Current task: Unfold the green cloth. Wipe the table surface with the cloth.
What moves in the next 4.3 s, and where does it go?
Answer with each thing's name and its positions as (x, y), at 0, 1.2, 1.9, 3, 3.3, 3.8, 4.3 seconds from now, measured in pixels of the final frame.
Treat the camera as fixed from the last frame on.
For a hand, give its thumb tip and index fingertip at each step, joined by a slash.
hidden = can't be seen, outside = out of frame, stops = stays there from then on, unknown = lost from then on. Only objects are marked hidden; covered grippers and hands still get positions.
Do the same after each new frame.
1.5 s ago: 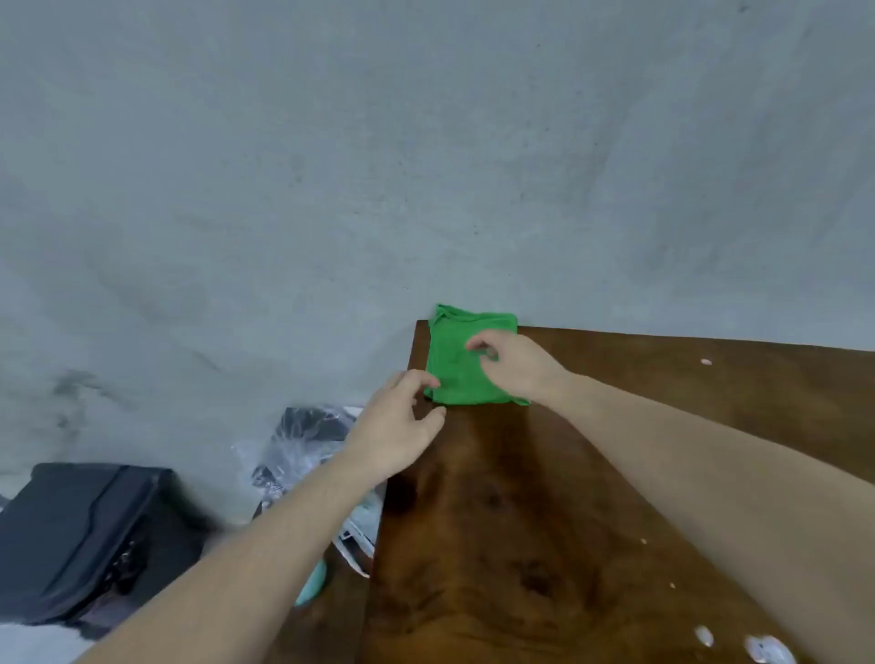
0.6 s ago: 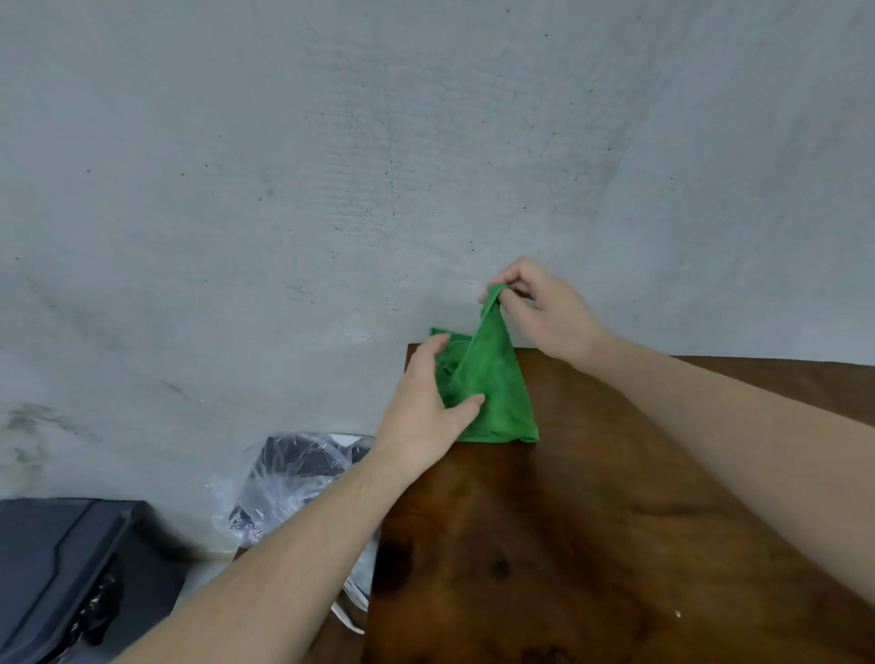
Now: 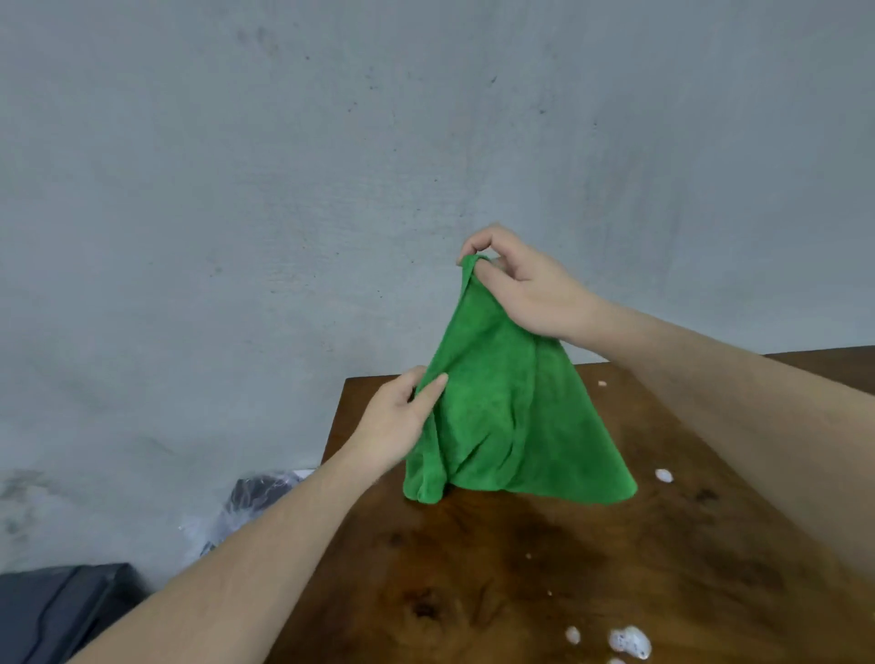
green cloth: (506, 404) (502, 457) (485, 513) (441, 430) (426, 411) (419, 447) (420, 414)
left hand: (446, 375)/(458, 375) (377, 464)/(388, 461) (381, 451)/(379, 454) (320, 447)/(325, 454) (313, 445)/(328, 454) (291, 455)/(303, 456) (314, 532)/(312, 504)
right hand: (475, 260)/(463, 263) (595, 383)/(598, 368) (550, 426)/(557, 422) (358, 432)/(351, 410) (364, 401)/(354, 385) (337, 491)/(321, 460) (353, 420)/(348, 399)

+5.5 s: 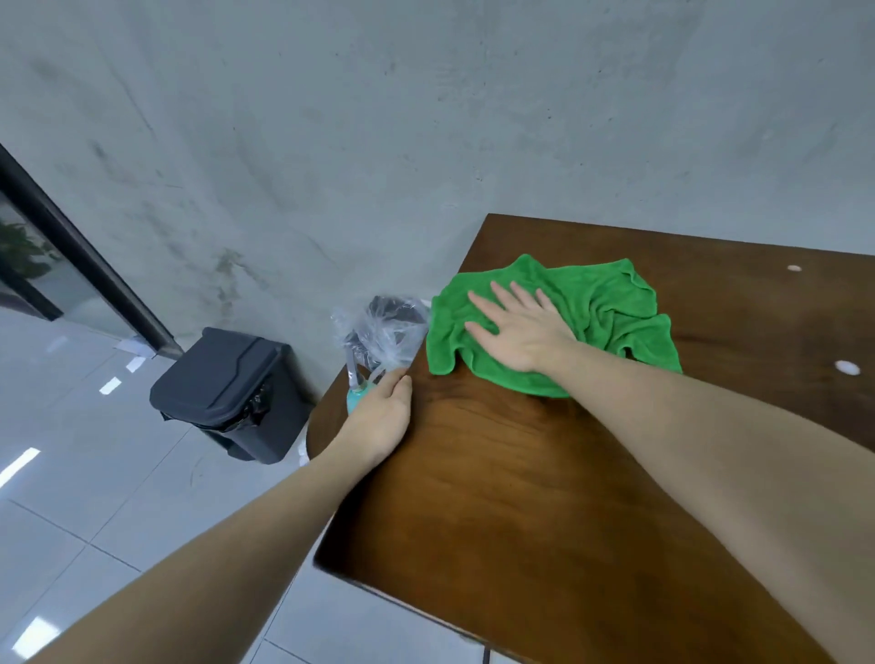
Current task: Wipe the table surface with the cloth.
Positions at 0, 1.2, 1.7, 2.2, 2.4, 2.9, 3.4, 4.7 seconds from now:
green cloth: (550, 324) (459, 526) (443, 540) (652, 604) (652, 504) (618, 489) (623, 315) (712, 297)
left hand: (402, 373)/(412, 367) (369, 431)/(384, 414) (402, 437)/(421, 424) (448, 458)/(467, 429) (459, 443)/(476, 416) (501, 365)/(512, 355) (540, 309)/(538, 293) (546, 317)/(538, 298)
right hand: (468, 323)/(472, 290) (378, 557)/(389, 473) (381, 591)/(371, 522) (590, 603)/(596, 511) (573, 479)/(580, 420) (562, 509)/(534, 451) (573, 313)/(560, 285) (654, 290)/(637, 273)

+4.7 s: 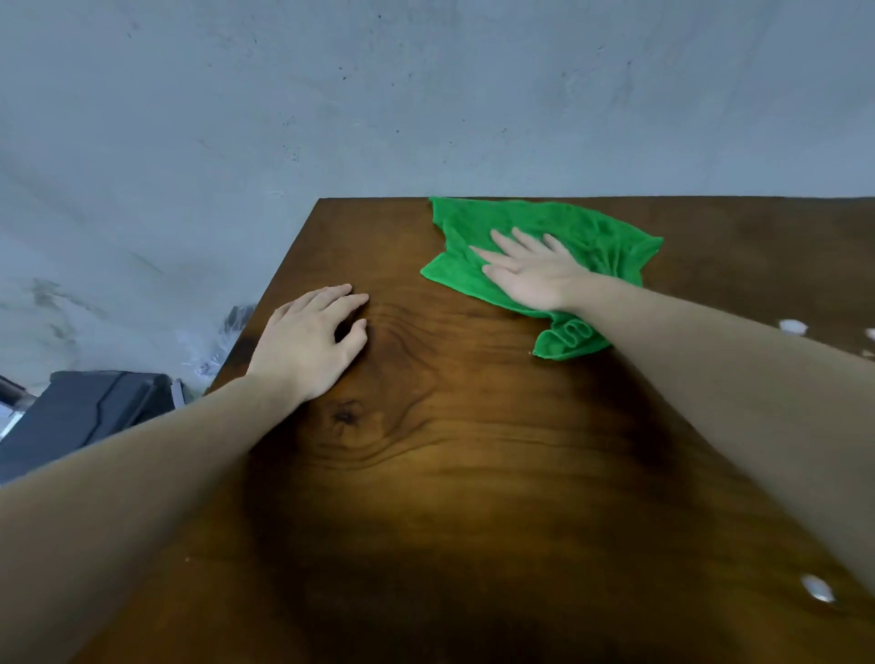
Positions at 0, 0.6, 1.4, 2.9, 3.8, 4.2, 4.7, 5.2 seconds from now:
green cloth: (544, 263) (551, 538) outside (725, 408) (697, 308) (702, 313) (644, 221) (700, 227)
left hand: (364, 317)/(363, 294) (404, 472)/(419, 435) (386, 555)/(409, 517) (583, 393)/(574, 362) (580, 338)/(568, 318) (585, 313)/(572, 308) (633, 281)/(603, 270) (635, 280)/(604, 267)
right hand: (484, 265)/(474, 247) (447, 584)/(431, 496) outside/(406, 610) (670, 420)/(626, 379) (629, 373)/(590, 313) (632, 338)/(594, 311) (603, 221)/(582, 205) (639, 227)/(614, 208)

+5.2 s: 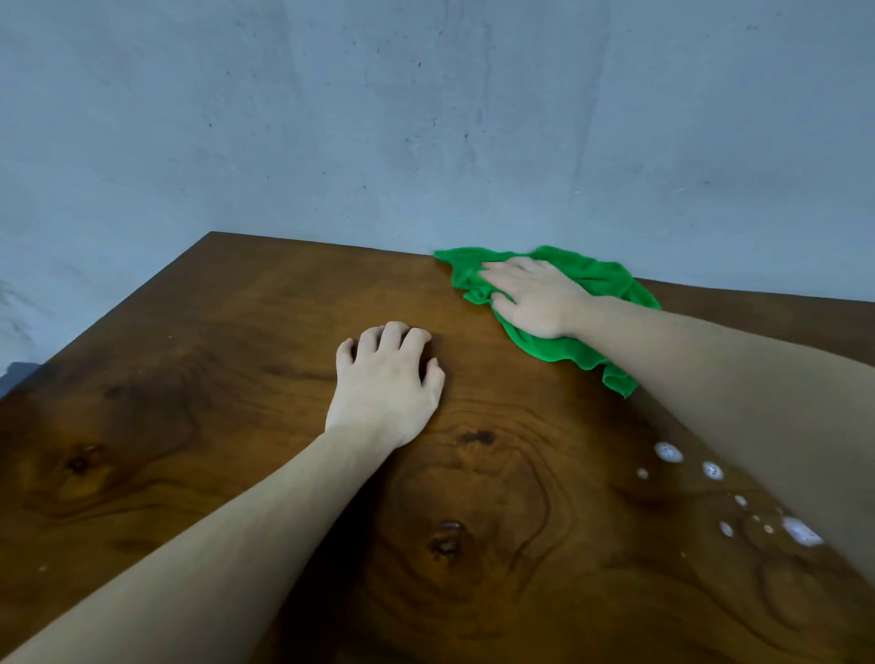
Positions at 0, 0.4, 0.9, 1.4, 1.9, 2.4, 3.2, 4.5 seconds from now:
green cloth: (558, 301) (608, 309) (680, 483) (696, 499) (702, 436) outside outside (722, 337)
left hand: (437, 354)/(427, 334) (434, 353)/(430, 337) (485, 437)/(487, 422) (541, 508)/(531, 459) (541, 513)/(527, 460) outside outside (707, 392)/(677, 353)
right hand: (491, 295)/(480, 272) (544, 301)/(545, 277) (578, 488)/(562, 430) (604, 522)/(564, 451) (605, 438)/(588, 392) outside outside (671, 337)/(648, 305)

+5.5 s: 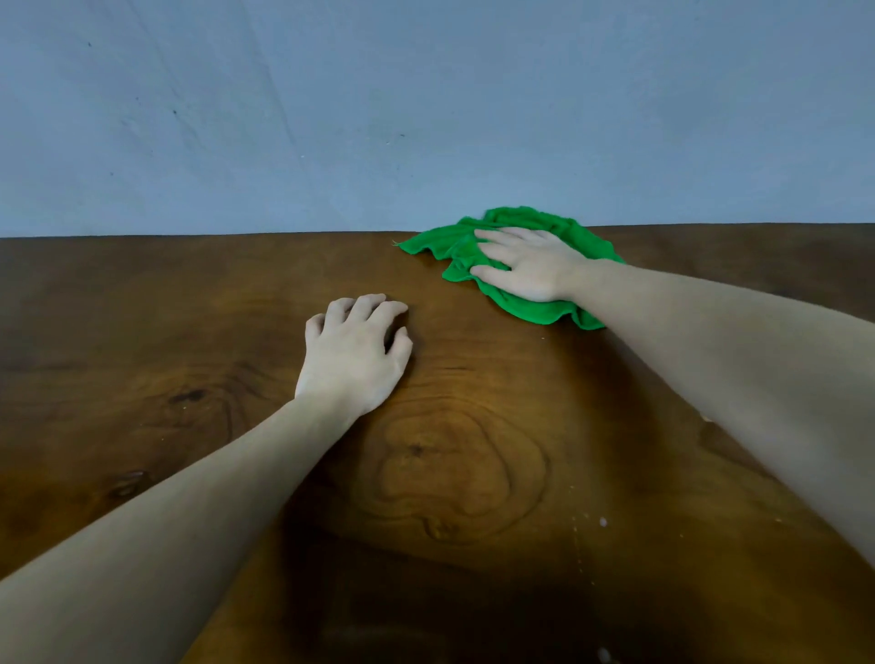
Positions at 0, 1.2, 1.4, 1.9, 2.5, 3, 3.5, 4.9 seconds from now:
green cloth: (522, 266) outside outside outside outside (686, 373) (622, 258) outside
left hand: (406, 325)/(404, 304) outside outside outside (600, 663)/(591, 598) (598, 362)/(582, 333) (615, 324)/(588, 298) (756, 592)/(715, 542)
right hand: (474, 268)/(476, 243) outside outside outside outside (644, 398)/(588, 351) (596, 271)/(556, 247) (824, 615)/(735, 543)

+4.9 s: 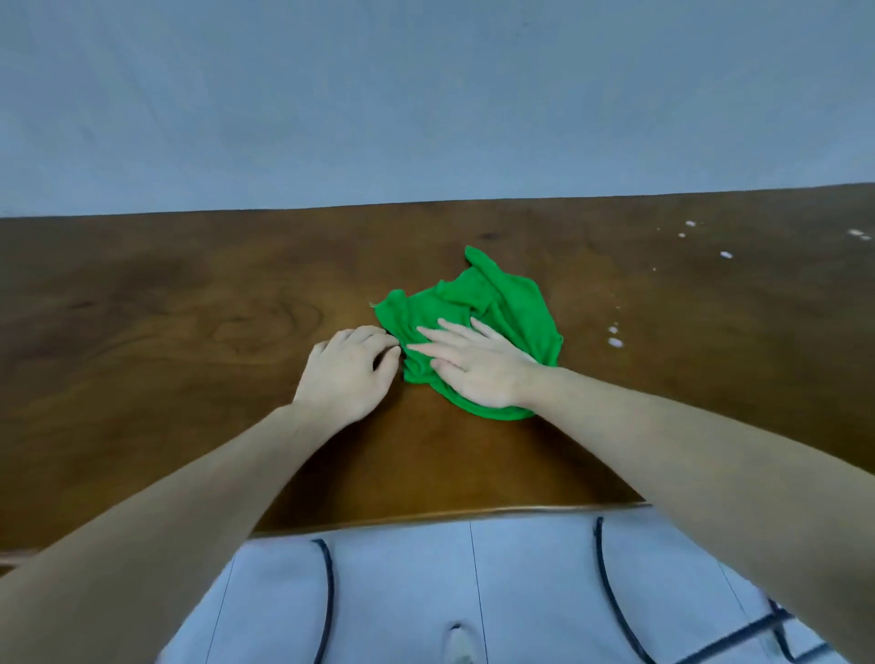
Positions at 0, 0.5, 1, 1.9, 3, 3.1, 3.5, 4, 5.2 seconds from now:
green cloth: (473, 335) (489, 444) (547, 454) (505, 261) (543, 229) (551, 241) (592, 314) (663, 430) (606, 246)
left hand: (395, 346)/(399, 342) (394, 449)/(394, 437) (426, 433)/(427, 418) (461, 253)/(451, 239) (482, 245)/(476, 241) (491, 251)/(486, 248) (521, 331)/(518, 331) (576, 417)/(573, 415) (605, 266)/(586, 250)
right hand: (434, 359)/(410, 342) (429, 521)/(400, 486) (517, 536)/(490, 475) (481, 261)/(462, 253) (530, 238)/(504, 230) (536, 251)/(509, 242) (554, 340)/(528, 328) (629, 519)/(583, 488) (592, 254)/(565, 240)

